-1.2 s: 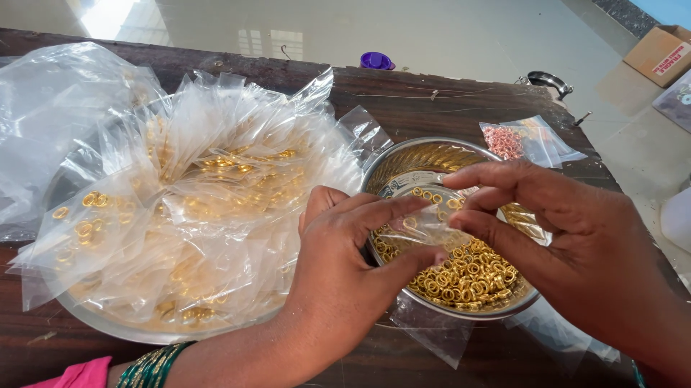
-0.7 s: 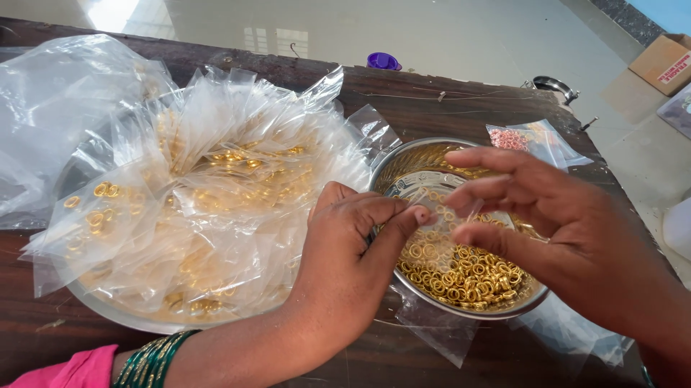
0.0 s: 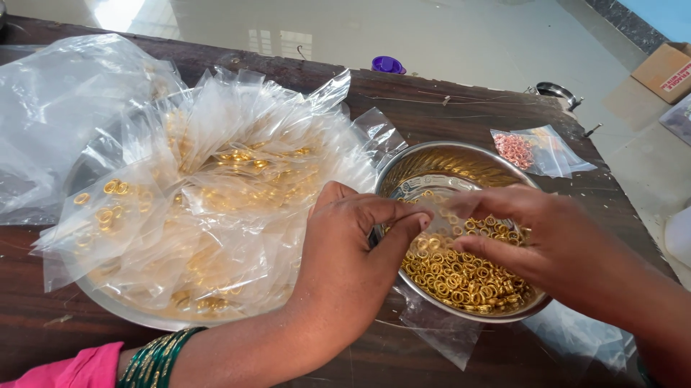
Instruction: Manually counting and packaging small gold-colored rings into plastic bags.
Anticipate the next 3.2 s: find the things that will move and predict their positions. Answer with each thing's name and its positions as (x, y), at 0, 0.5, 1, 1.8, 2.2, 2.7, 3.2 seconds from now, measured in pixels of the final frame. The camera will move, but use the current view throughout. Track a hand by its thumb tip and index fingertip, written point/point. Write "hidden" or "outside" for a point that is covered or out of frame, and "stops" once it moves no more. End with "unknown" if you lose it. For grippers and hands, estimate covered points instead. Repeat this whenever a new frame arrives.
small clear plastic bag: (434, 224) (437, 224) (439, 229) (431, 231) (438, 227) (442, 226) (454, 217)
small gold ring: hidden (464, 205) (447, 210) hidden hidden hidden hidden
small gold ring: hidden hidden hidden (437, 255) (480, 192) (442, 210) hidden
left hand: (420, 224)/(418, 219) (418, 235)/(412, 233) (425, 242)/(418, 233) (417, 226)/(419, 199) (419, 236)/(419, 203) (425, 237)/(421, 200) (433, 232)/(427, 177)
right hand: (459, 247)/(449, 206) (481, 211)/(475, 195) (465, 222)/(462, 188) (452, 263)/(454, 253) (492, 207)/(487, 188) (473, 217)/(467, 170) (491, 197)/(487, 158)

